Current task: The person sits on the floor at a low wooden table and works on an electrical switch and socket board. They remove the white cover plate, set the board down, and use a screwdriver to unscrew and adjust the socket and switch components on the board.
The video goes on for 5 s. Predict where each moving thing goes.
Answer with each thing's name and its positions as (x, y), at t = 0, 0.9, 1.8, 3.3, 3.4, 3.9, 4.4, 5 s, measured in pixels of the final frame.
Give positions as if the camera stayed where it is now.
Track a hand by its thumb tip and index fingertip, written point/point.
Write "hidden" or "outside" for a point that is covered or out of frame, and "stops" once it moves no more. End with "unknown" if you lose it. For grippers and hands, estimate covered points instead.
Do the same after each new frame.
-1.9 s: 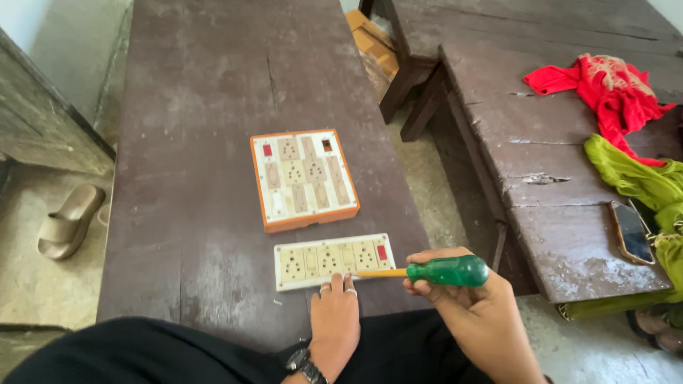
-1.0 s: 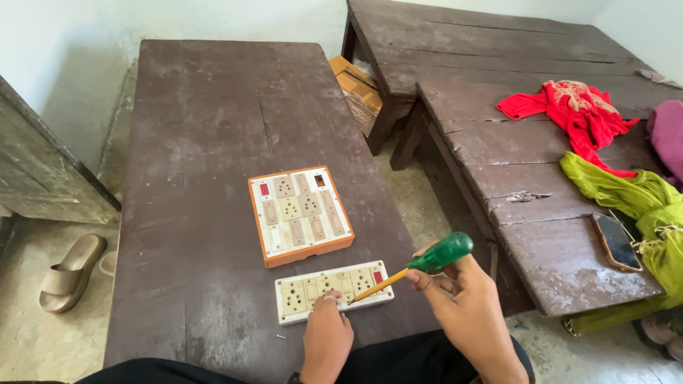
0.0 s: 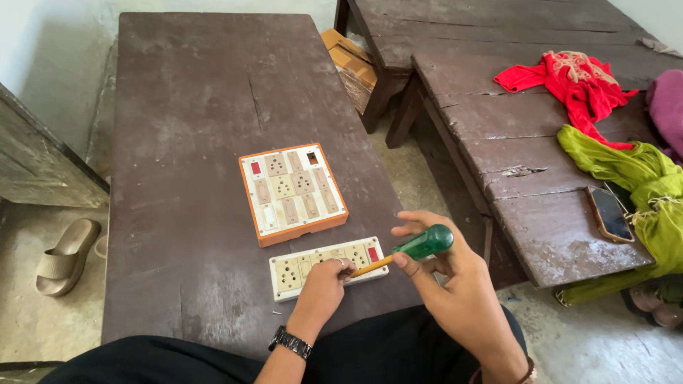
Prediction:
green-handled screwdriver: (409, 250) (397, 230) (404, 241) (399, 241) (402, 239) (398, 237) (392, 234) (388, 229)
left hand: (340, 272)/(353, 267) (346, 273)/(361, 265) (353, 273)/(364, 264) (359, 270)/(366, 259) (367, 277)/(366, 259) (357, 268)/(365, 259) (361, 268)/(366, 259) (358, 265)/(371, 261)
right hand: (399, 257)/(403, 224) (402, 241)/(411, 215) (405, 250)/(420, 221) (396, 257)/(399, 232) (393, 252)/(402, 236) (388, 251)/(389, 225) (384, 253)/(393, 228) (368, 241)/(382, 223)

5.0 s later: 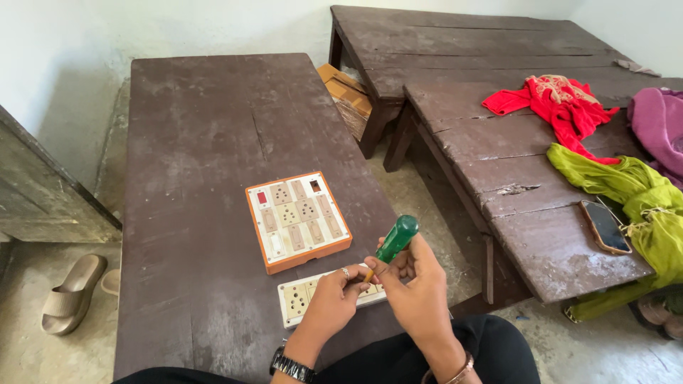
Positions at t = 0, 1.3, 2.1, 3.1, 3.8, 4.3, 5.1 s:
green-handled screwdriver: (390, 249) (387, 248) (385, 247) (384, 241) (412, 262) (406, 273) (388, 260)
left hand: (362, 285)/(375, 280) (375, 287)/(369, 271) (376, 287)/(370, 270) (367, 284)/(370, 272) (360, 289)/(375, 278) (358, 293)/(378, 284) (362, 289)/(372, 285)
right hand: (371, 261)/(383, 243) (372, 261)/(380, 246) (370, 258)/(388, 247) (369, 256)/(380, 243) (399, 272)/(392, 251) (387, 280)/(385, 271) (370, 271)/(371, 257)

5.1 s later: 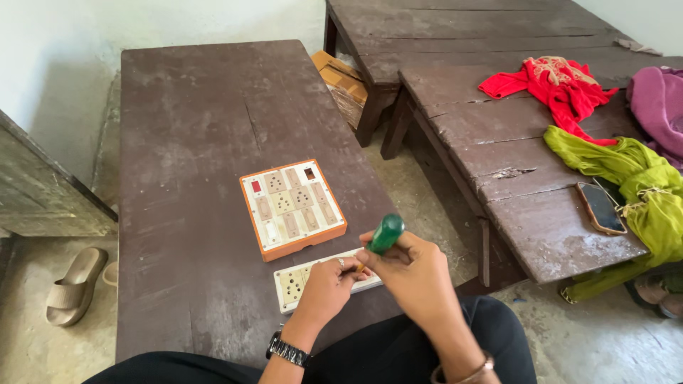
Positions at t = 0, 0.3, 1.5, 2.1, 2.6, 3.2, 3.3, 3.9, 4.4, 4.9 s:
green-handled screwdriver: (380, 242) (381, 247) (378, 238) (388, 244) (385, 249) (371, 246) (370, 245) (458, 252) (430, 280) (411, 294)
left hand: (357, 272)/(367, 269) (355, 274)/(369, 271) (359, 271)/(368, 264) (356, 273)/(365, 263) (366, 278)/(364, 265) (351, 274)/(365, 265) (354, 273)/(360, 268) (300, 311)/(289, 257) (292, 314)/(289, 267) (274, 289)/(272, 288)
right hand: (362, 253)/(363, 240) (373, 260)/(367, 240) (370, 250)/(381, 240) (379, 259)/(378, 238) (367, 260)/(378, 244) (360, 259)/(370, 245) (358, 260)/(370, 247) (450, 259)/(463, 239) (423, 291)/(432, 270) (406, 304)/(411, 284)

